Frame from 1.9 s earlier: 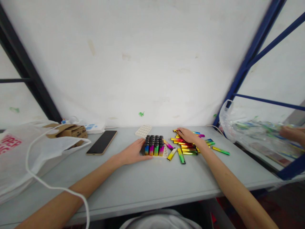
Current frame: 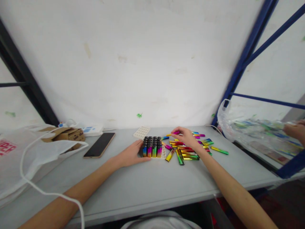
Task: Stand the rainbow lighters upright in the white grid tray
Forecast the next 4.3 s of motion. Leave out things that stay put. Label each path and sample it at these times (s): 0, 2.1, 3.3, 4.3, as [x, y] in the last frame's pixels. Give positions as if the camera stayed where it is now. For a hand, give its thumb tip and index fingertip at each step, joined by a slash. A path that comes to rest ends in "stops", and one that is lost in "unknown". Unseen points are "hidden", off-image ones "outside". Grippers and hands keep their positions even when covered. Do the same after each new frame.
magenta and gold lighter: [175, 134] [171, 138] [162, 146] [163, 146]
magenta and gold lighter: [168, 147] [168, 147] [168, 147] [170, 136]
right hand: [172, 134]/[172, 134] [169, 131]/[172, 142] [166, 148]/[166, 145] [170, 132]/[168, 130]

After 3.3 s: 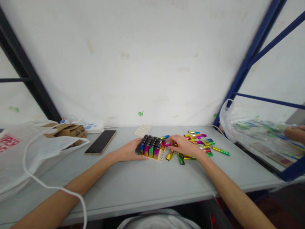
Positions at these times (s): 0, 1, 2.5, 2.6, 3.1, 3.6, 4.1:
magenta and gold lighter: [168, 144] [171, 134] [173, 137] [173, 134] [164, 142] [162, 144] [162, 146]
right hand: [167, 147]/[167, 144] [171, 131]/[169, 129] [171, 128]/[172, 140] [173, 127]/[170, 136] [164, 142]/[166, 142] [163, 146]/[162, 141] [172, 138]/[171, 136]

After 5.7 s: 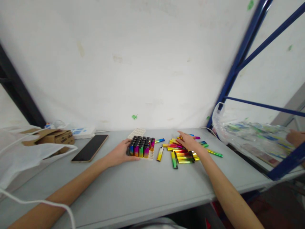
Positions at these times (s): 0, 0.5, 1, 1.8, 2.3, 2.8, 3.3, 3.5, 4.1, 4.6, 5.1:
red and gold lighter: hidden [177, 139] [167, 140] [167, 141] [168, 141] [165, 138] [158, 149] stops
left hand: [139, 159]/[137, 145] [143, 159]/[142, 145] [143, 160]/[141, 144] [145, 161]/[144, 144] [145, 161]/[144, 145] [144, 160]/[144, 145] [144, 161]/[144, 145] [144, 160]/[143, 146] [143, 160]/[141, 142] stops
right hand: [178, 139]/[177, 133] [174, 139]/[173, 141] [162, 142]/[167, 144] [162, 139]/[168, 147] [162, 140]/[167, 147] [161, 138]/[166, 145] [157, 149]/[160, 148] [159, 144]/[164, 148] [174, 140]/[173, 137] [164, 147]/[166, 148] [180, 136]/[180, 139]

